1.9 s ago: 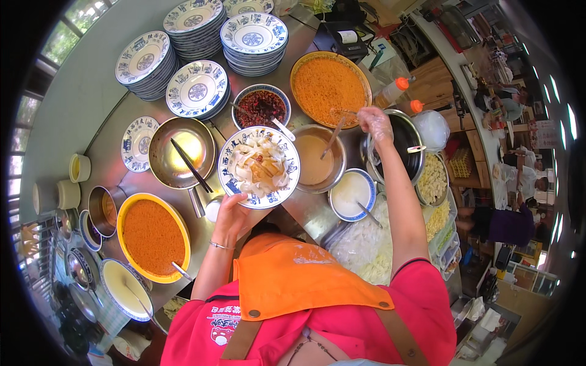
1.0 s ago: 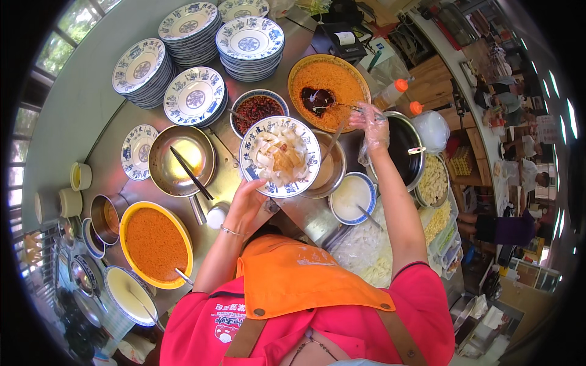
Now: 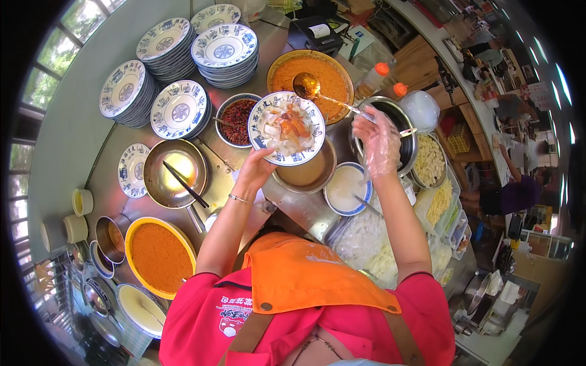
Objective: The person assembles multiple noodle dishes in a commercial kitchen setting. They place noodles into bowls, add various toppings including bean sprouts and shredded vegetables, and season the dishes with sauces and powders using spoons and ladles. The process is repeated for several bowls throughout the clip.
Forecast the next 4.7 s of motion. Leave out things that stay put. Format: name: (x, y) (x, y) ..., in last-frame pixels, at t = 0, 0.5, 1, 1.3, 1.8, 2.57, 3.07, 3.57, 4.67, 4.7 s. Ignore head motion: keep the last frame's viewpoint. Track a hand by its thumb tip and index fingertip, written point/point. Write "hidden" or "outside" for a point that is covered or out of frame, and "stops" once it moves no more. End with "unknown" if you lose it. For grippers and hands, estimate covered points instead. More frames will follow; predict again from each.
blue-and-white patterned bowl: (287, 128) (290, 140) (370, 196) (404, 222) (398, 248) (401, 250) (430, 252) (435, 282) (439, 286) (439, 287)
long metal chili oil ladle: (331, 99) (332, 114) hidden hidden hidden hidden hidden hidden hidden hidden
handful of shredded cucumber: hidden hidden hidden hidden (450, 219) (452, 211) (447, 254) (434, 281) (439, 285) (439, 285)
left hand: (270, 149)/(272, 134) (274, 163)/(280, 145) unknown
right hand: (374, 113)/(364, 109) (358, 133)/(350, 136) (399, 293)/(395, 293) (418, 292)/(414, 290) (446, 221)/(452, 216) (451, 211)/(454, 207) (444, 258)/(450, 248) (441, 289)/(439, 283) (437, 293)/(433, 288) (437, 293)/(433, 289)

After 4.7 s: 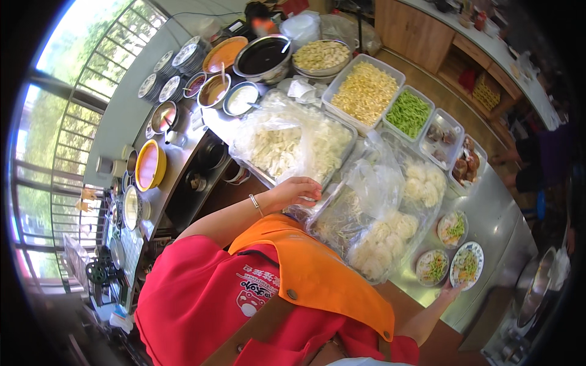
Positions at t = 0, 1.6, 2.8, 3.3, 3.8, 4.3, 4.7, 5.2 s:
blue-and-white patterned bowl: (169, 89) (161, 101) (280, 85) (272, 97) (271, 101) (289, 99) (289, 113) (243, 117)
handful of gluten cubes: hidden (349, 72) (282, 87) (281, 107) (279, 111) (294, 104) (293, 117) hidden
handful of bean sprouts: hidden hidden hidden (378, 99) (375, 93) (319, 80) (296, 117) (255, 122)
clear plastic cover sheet: (288, 142) (288, 142) (288, 142) (288, 142) (288, 142) (288, 142) (288, 142) (311, 144)
left hand: (314, 187)/(318, 190) (153, 106)/(154, 108) (267, 102)/(278, 97) (258, 114)/(268, 109) (256, 116)/(268, 109) (271, 110)/(286, 105) (267, 123)/(286, 117) (231, 130)/(249, 124)
right hand: (467, 280)/(463, 275) (345, 73)/(355, 67) (289, 82)/(294, 72) (366, 106)/(373, 101) (371, 95)/(371, 92) (315, 82)/(318, 78) (311, 119)/(315, 116) (293, 164)/(314, 165)

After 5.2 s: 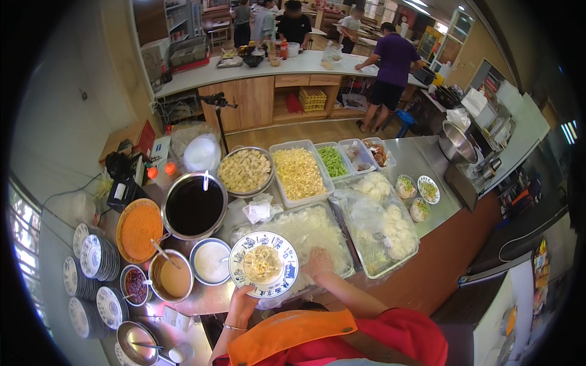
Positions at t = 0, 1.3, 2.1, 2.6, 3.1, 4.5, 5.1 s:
blue-and-white patterned bowl: (264, 264) (253, 283) (253, 282) (253, 282) (254, 283) (277, 266) (282, 267)
handful of bean sprouts: (262, 263) (252, 281) (253, 281) (251, 280) (252, 283) (275, 265) (276, 277)
handful of wide white noodles: hidden hidden hidden hidden (300, 247) (311, 237) (275, 264)
clear plastic cover sheet: (300, 240) (291, 246) (296, 240) (279, 245) stops
left hand: (253, 288)/(254, 270) (244, 306)/(242, 290) (247, 307)/(245, 290) (245, 306)/(241, 289) (247, 308)/(244, 292) (268, 287)/(265, 273) (275, 288)/(274, 273)
right hand: (304, 264)/(315, 249) (306, 266)/(315, 249) (298, 263)/(301, 247) (299, 257)/(298, 249) (299, 257)/(299, 250) (305, 235)/(313, 206) (284, 267)/(280, 247)

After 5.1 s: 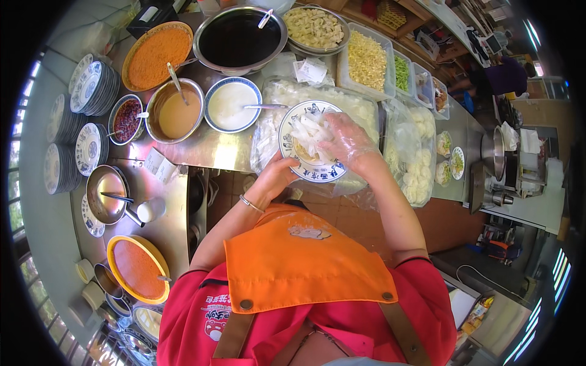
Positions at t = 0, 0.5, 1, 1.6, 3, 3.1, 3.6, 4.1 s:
blue-and-white patterned bowl: (316, 141) (316, 144) (313, 138) (280, 143) (296, 140) (301, 139) (299, 142) (271, 145)
handful of wide white noodles: (312, 134) (302, 138) (307, 133) (281, 141) (295, 138) (297, 136) (298, 142) (269, 144)
left hand: (298, 161)/(302, 145) (293, 162)/(300, 146) (293, 161)/(297, 143) (260, 169)/(264, 148) (277, 163)/(279, 143) (284, 163)/(287, 143) (279, 166)/(282, 146) (253, 172)/(255, 152)
right hand: (322, 142)/(327, 118) (298, 146)/(294, 129) (321, 152)/(330, 147) (339, 130)/(336, 130) (333, 142)/(332, 133) (315, 148)/(312, 135) (335, 125)/(332, 123) (330, 147)/(332, 145)

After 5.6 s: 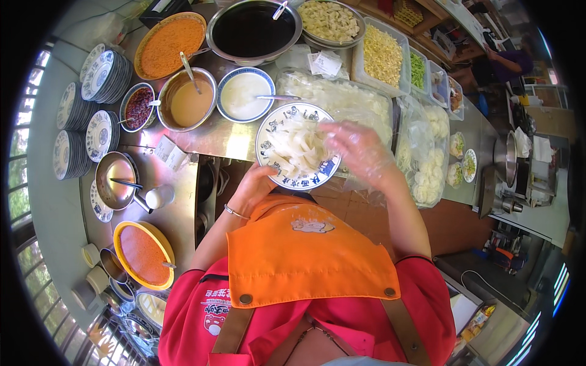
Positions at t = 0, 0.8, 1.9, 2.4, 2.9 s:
blue-and-white patterned bowl: (299, 146) (226, 153) (219, 157) (209, 120) (214, 98)
handful of wide white noodles: (297, 148) (226, 154) (219, 158) (208, 120) (212, 99)
clear plastic cover sheet: (346, 108) (330, 128) (317, 130) stops
metal dark sauce ladle: (280, 10) (280, 10) (275, 11) (276, 29) (259, 32)
left hand: (275, 170)/(282, 150) (216, 188)/(214, 162) (217, 193)/(212, 171) (193, 152)/(198, 134) (194, 125)/(201, 111)
right hand: (333, 141)/(333, 120) (344, 162)/(336, 147) (283, 27)/(277, 20) (292, 27)/(290, 25) (277, 29)/(274, 29)

